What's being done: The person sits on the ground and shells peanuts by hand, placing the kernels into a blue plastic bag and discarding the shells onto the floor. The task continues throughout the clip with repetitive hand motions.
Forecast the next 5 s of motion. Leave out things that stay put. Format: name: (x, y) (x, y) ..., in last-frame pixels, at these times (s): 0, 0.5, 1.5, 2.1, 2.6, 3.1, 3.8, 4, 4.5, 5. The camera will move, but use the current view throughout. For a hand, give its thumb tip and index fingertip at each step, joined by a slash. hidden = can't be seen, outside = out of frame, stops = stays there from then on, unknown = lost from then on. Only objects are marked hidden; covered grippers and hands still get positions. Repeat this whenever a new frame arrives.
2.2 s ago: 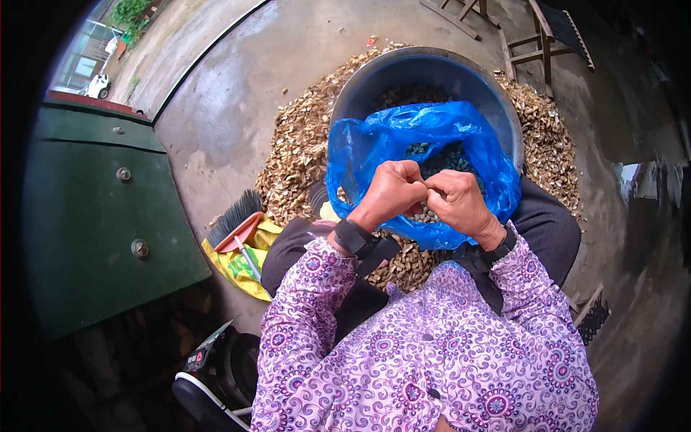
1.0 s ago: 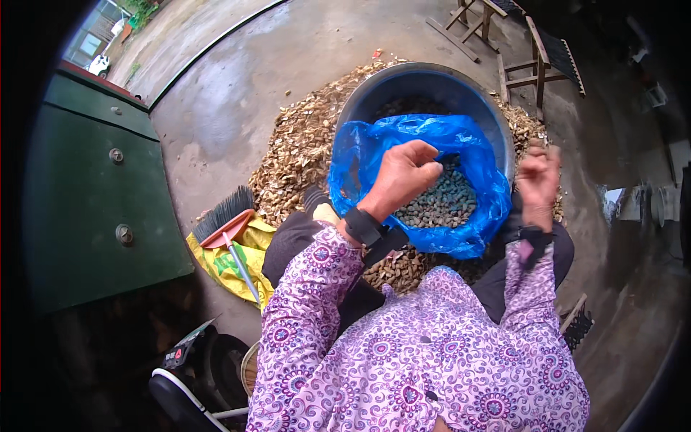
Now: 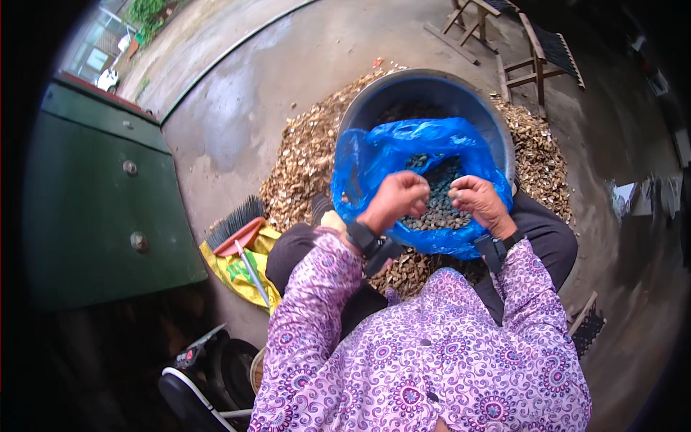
peanut pod: (452, 192) (418, 193) (368, 162) (369, 162) (366, 154) (385, 142) (379, 153) (380, 158) hidden hidden
left hand: (428, 186)/(427, 189) (410, 190)/(414, 191) (368, 166)/(368, 166) (374, 169)/(375, 166) (363, 162)/(364, 161) (374, 154)/(376, 153) (380, 157)/(380, 157) (382, 163)/(382, 165) (414, 180)/(413, 176) (379, 172)/(380, 171)
right hand: (456, 193)/(453, 186) (426, 197)/(418, 188) (370, 171)/(360, 166) (368, 170)/(361, 166) (371, 167)/(366, 165) (391, 144)/(384, 147) (381, 151)/(381, 158) (381, 153)/(379, 168) (512, 143)/(505, 145) (514, 149)/(503, 151)

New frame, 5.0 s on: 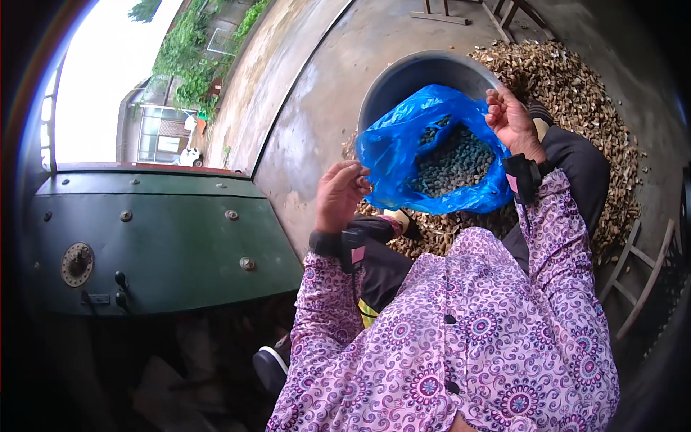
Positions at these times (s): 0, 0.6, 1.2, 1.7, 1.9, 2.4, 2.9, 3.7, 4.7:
blue plastic bag: (434, 151) (434, 151) (434, 151) (434, 151) (434, 151) (434, 151) (445, 161) (473, 149) (467, 149)
left hand: (353, 166)/(358, 164) (293, 210)/(294, 206) (312, 213)/(312, 210) (305, 208)/(308, 203) (305, 198)/(308, 198) (353, 146)/(363, 142) (425, 147)/(405, 131) (460, 155)/(468, 153) (352, 120)/(338, 116)
right hand: (499, 85)/(492, 93) (486, 103)/(484, 110) (497, 90)/(496, 96) (463, 113)/(466, 119) (460, 117)/(464, 121) (466, 144)/(472, 144) (467, 142)/(472, 137) (501, 139)/(496, 138) (466, 111)/(461, 108)

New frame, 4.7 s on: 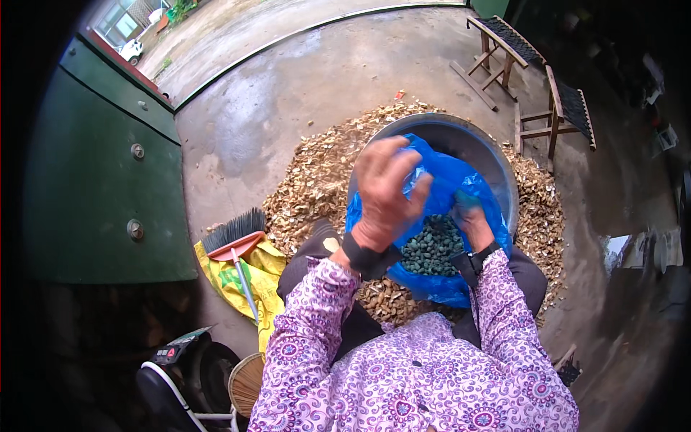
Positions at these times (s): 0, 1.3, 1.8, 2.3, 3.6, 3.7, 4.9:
blue plastic bag: (434, 221) (424, 219) (421, 224) (424, 227) (420, 213) stops
peanut pod: hidden hidden hidden hidden (432, 212) (432, 212) (449, 220)
left hand: (423, 171)/(416, 157) (403, 219)/(400, 217) (394, 225)/(391, 222) (404, 231)/(402, 229) (408, 200)/(406, 196) (409, 204)/(407, 198) (448, 220)/(445, 219)
right hand: (455, 191)/(449, 184) (430, 228)/(426, 212) (432, 226)/(435, 222) (423, 221)/(435, 206) (434, 226)/(430, 220) (434, 222)/(429, 216) (456, 230)/(449, 223)

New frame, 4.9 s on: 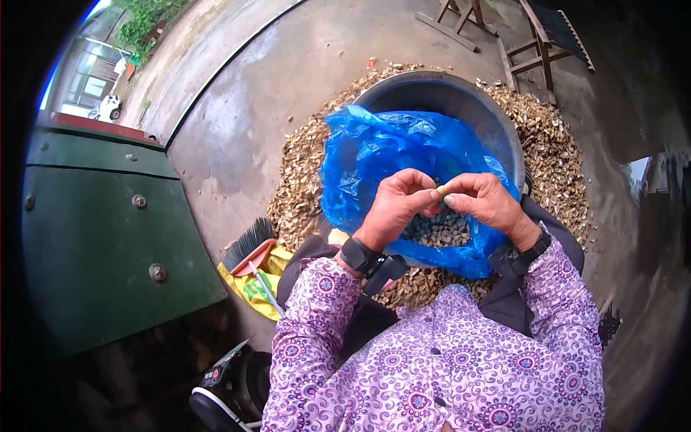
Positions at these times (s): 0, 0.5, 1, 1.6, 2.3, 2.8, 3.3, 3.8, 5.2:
peanut pod: (442, 191) (439, 199) (434, 210) (429, 204) (431, 211) (425, 202) (442, 202) (449, 196) hidden
left hand: (439, 193)/(436, 191) (443, 203)/(441, 199) (436, 211)/(431, 212) (431, 206)/(427, 205) (430, 213)/(426, 212) (425, 203)/(421, 203) (419, 207)/(416, 207) (443, 208)/(438, 195) (427, 211)/(423, 201)
right hand: (451, 200)/(444, 192) (448, 204)/(443, 203) (443, 212)/(441, 211) (437, 208)/(434, 208) (437, 211)/(434, 212) (433, 203)/(430, 204) (443, 199)/(438, 202) (455, 182)/(453, 187) (436, 212)/(437, 204)

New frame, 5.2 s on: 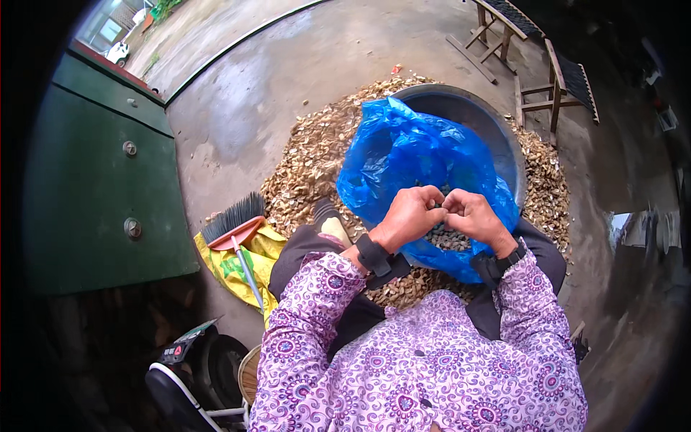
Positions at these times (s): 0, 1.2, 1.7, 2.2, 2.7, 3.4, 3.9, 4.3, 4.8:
peanut pod: (444, 210) (457, 210) (456, 203) (459, 207) (459, 199) (458, 205) (456, 200) hidden hidden
left hand: (444, 211)/(440, 202) (456, 209)/(455, 212) (458, 206)/(453, 209) (458, 208)/(455, 210) (457, 199)/(458, 201) (449, 200)/(444, 202) (457, 205)/(453, 204) (459, 201)/(458, 197) (448, 194)/(448, 196)
right hand: (447, 215)/(448, 209) (462, 214)/(457, 213) (461, 206)/(458, 203) (466, 211)/(459, 209) (463, 204)/(460, 202) (463, 200)/(459, 205) (456, 198)/(448, 203) (539, 170)/(518, 169) (480, 203)/(483, 195)

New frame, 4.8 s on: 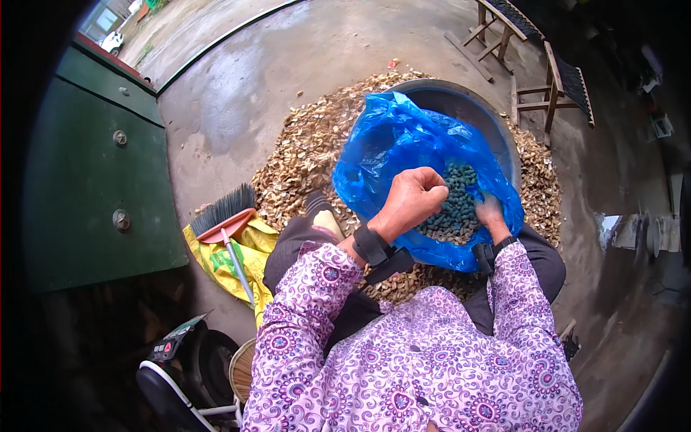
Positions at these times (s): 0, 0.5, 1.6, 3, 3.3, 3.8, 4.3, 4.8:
left hand: (445, 190)/(444, 192) (442, 195)/(441, 199) (430, 185)/(431, 191) (457, 210)/(455, 208) (459, 216)/(456, 212) (455, 221)/(454, 219) (450, 216)/(451, 215) (449, 212)/(448, 212)
right hand: (472, 200)/(475, 191) (454, 196)/(456, 182) (449, 196)/(450, 184) (462, 211)/(454, 212) (463, 219)/(455, 219) (462, 223)/(460, 222) (457, 214)/(461, 222) (462, 212)/(456, 217)

